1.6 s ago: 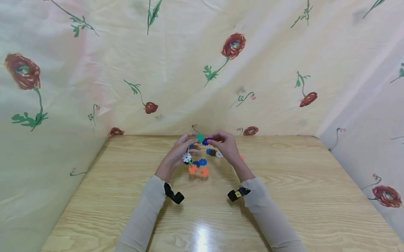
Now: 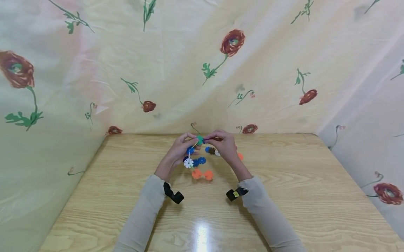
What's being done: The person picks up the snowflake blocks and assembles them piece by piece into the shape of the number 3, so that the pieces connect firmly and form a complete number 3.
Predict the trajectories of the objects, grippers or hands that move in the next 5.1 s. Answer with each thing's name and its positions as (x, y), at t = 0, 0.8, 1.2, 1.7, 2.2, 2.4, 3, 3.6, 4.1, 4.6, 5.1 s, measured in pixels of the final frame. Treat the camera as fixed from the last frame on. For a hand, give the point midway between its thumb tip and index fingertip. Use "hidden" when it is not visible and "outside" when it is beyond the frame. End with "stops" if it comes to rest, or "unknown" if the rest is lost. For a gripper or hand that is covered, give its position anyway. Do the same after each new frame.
multicolored chain of snowflake blocks: (191, 150) (189, 150) (186, 150) (183, 150) (183, 150) (182, 150) (183, 151) stops
blue snowflake block: (202, 160) (202, 160) (202, 160) (202, 160) (201, 160) (202, 160) (206, 159) (207, 144) (207, 141) stops
right hand: (212, 139) (209, 140) (209, 143) (211, 158) (206, 161) (206, 162) (211, 159) (214, 144) (215, 142) stops

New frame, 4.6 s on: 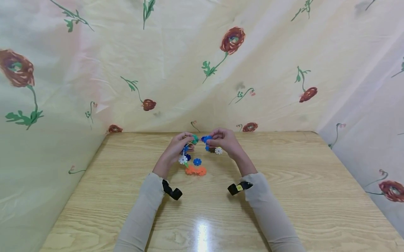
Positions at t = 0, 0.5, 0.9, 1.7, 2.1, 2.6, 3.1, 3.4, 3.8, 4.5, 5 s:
right hand: (214, 139) (213, 138) (213, 139) (213, 140) (212, 138) (211, 138) (211, 138) (212, 137) (212, 139) (213, 140) (212, 149)

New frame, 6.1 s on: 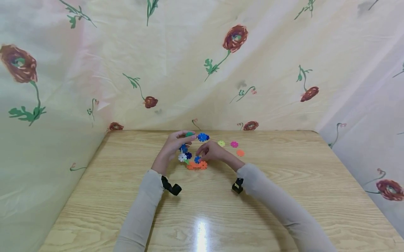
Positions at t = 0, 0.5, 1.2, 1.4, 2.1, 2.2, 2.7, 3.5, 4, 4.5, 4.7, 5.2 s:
multicolored chain of snowflake blocks: (184, 148) (184, 148) (184, 148) (184, 148) (184, 149) (184, 149) (184, 152) (181, 152) (181, 152) (184, 153) (182, 152) (175, 152)
blue snowflake block: (202, 137) (201, 138) (202, 137) (201, 136) (201, 137) (201, 137) (200, 137) (197, 139) (198, 139) (199, 138) (198, 138) (192, 138)
blue snowflake block: (198, 160) (199, 159) (205, 154) (207, 148) (212, 135) (212, 135) (208, 136) (204, 138) (205, 138) (206, 137) (205, 138) (199, 138)
right hand: (204, 158) (205, 158) (211, 154) (213, 148) (217, 135) (216, 136) (214, 137) (212, 139) (211, 139) (211, 138) (210, 138) (206, 149)

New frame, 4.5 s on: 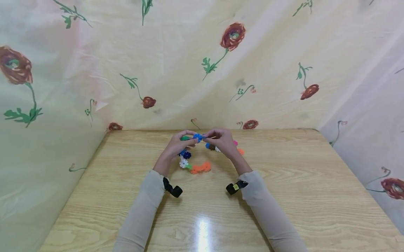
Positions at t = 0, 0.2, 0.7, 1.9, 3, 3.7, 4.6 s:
multicolored chain of snowflake blocks: (182, 153) (181, 152) (173, 152) (171, 152) (174, 153) stops
blue snowflake block: (198, 138) (197, 138) (190, 138) (188, 137) (190, 137) stops
blue snowflake block: (205, 137) (204, 137) (197, 138) (195, 136) (198, 136) (198, 137) (198, 139)
dark blue snowflake block: (187, 155) (187, 155) (187, 155) (190, 155) (204, 137) stops
left hand: (204, 137) (203, 137) (197, 138) (194, 138) (197, 136) stops
right hand: (210, 138) (209, 138) (205, 148) (198, 156) (212, 135) stops

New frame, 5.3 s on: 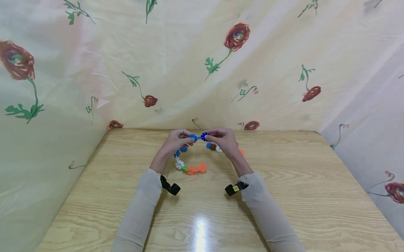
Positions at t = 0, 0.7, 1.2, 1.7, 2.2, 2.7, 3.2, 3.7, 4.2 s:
multicolored chain of snowflake blocks: (177, 153) (178, 154) (178, 154) (177, 155) (184, 137) (186, 133) (184, 134) (186, 134) (191, 134)
blue snowflake block: (194, 138) (196, 142) (197, 143) (197, 144) (202, 137) (206, 136) (204, 139) (206, 145) (207, 149)
blue snowflake block: (199, 138) (201, 143) (203, 144) (203, 145) (208, 140) (210, 139) (208, 144) (209, 150) (208, 155)
dark blue snowflake block: (205, 137) (206, 143) (208, 144) (208, 146) (213, 143) (215, 142) (211, 148) (211, 155) (210, 161)
left hand: (201, 138) (203, 142) (204, 143) (204, 143) (198, 129) (210, 138) (209, 141) (210, 145) (211, 149)
right hand: (211, 134) (213, 141) (214, 144) (215, 145) (220, 142) (222, 141) (219, 148) (222, 148) (234, 145)

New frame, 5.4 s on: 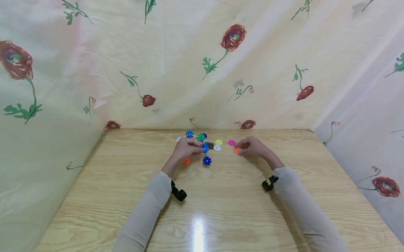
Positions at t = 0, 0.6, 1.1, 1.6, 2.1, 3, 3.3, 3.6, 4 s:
orange snowflake block: (237, 150) (234, 151) (219, 147) (211, 144) (210, 144) (208, 147) stops
right hand: (243, 150) (240, 151) (226, 145) (217, 143) (216, 144) (214, 147) (215, 146) (216, 142) (227, 137)

